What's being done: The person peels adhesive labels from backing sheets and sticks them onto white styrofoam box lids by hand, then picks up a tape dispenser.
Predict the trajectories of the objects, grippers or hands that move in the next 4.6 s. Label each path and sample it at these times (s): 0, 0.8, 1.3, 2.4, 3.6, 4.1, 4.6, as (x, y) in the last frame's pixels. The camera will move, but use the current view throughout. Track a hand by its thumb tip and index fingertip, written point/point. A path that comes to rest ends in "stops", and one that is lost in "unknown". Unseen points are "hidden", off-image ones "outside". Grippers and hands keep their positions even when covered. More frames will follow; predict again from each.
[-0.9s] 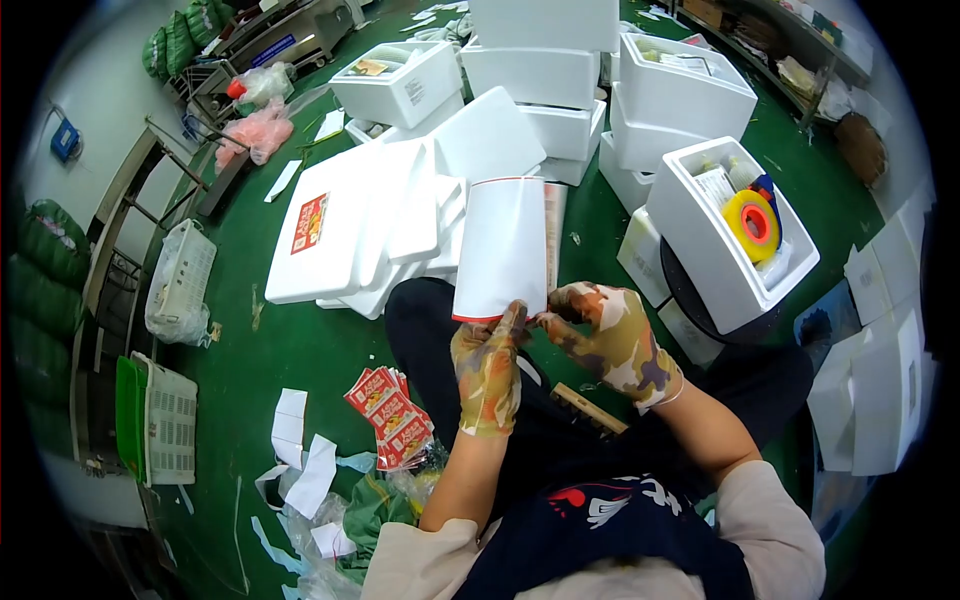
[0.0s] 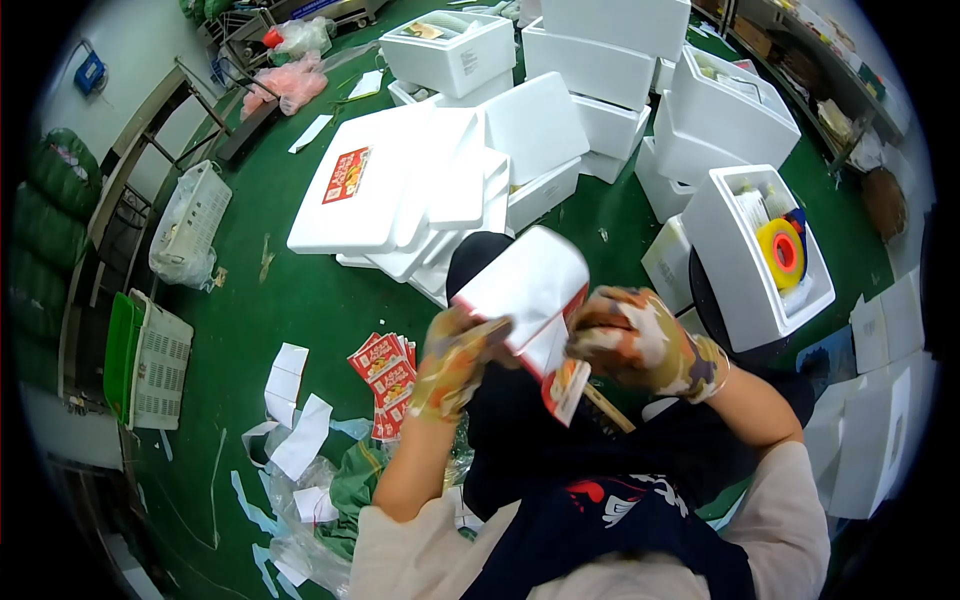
red printed adhesive label: (564, 384) (590, 128) (689, 190) (639, 245) (621, 96) (782, 228) (722, 236)
white styrofoam lid: (533, 127) (519, 89) (593, 35) (644, 214) (682, 107) (808, 241) (744, 255)
tape dispenser with yellow roll: (782, 250) (782, 250) (782, 250) (782, 250) (778, 245) (801, 463) (781, 378)
left hand: (493, 324)/(495, 312) (552, 135)/(537, 121) (588, 42)/(588, 22) (661, 134)/(639, 110) (621, 11)/(611, 11) (823, 236)/(819, 225) (676, 156)/(672, 171)
right hand: (601, 365)/(581, 346) (600, 120)/(607, 110) (701, 194)/(702, 169) (558, 304)/(533, 255) (789, 241)/(805, 231) (824, 470)/(819, 454) (790, 385)/(792, 370)

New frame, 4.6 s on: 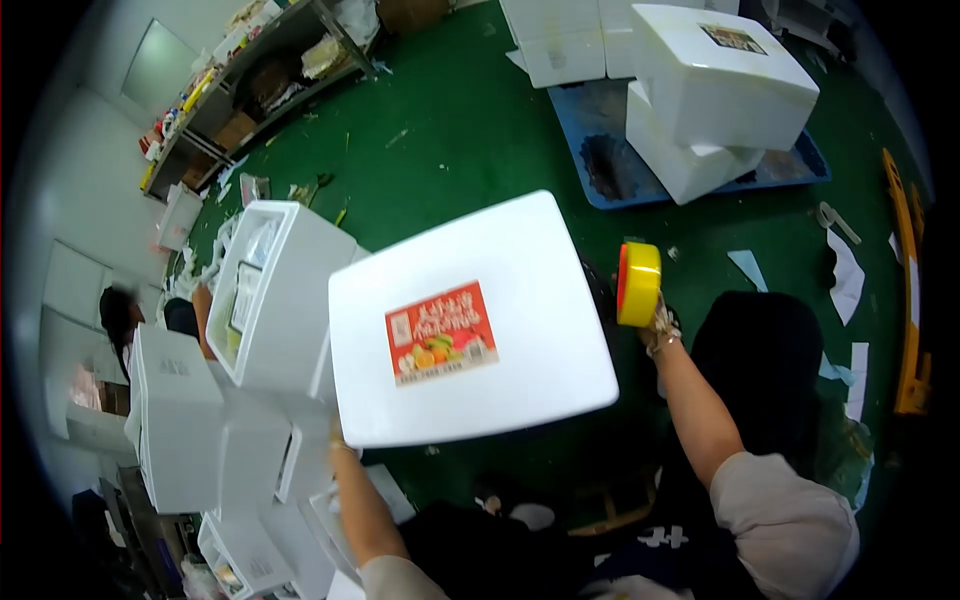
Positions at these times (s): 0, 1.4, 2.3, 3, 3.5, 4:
red printed adhesive label: (441, 333) (474, 398) (458, 367) (443, 376) (437, 384) (447, 365)
white styrofoam lid: (468, 322) (494, 370) (482, 354) (469, 355) (463, 349) (462, 332)
tape dispenser with yellow roll: (638, 283) (603, 253) (684, 347) (619, 267) (617, 289) (604, 347)
white styrofoam box with groceries: hidden hidden hidden (504, 260) (502, 280) (507, 268)
left hand: (342, 402)/(361, 399) (386, 439)/(401, 432) (480, 265)/(430, 254) (415, 263)/(400, 275) (412, 257)/(384, 283) (424, 236)/(408, 267)
right hand: (653, 278)/(629, 260) (615, 281)/(593, 275) (694, 344)/(667, 315) (626, 241)/(609, 231) (633, 250)/(607, 242) (613, 314)/(602, 275)

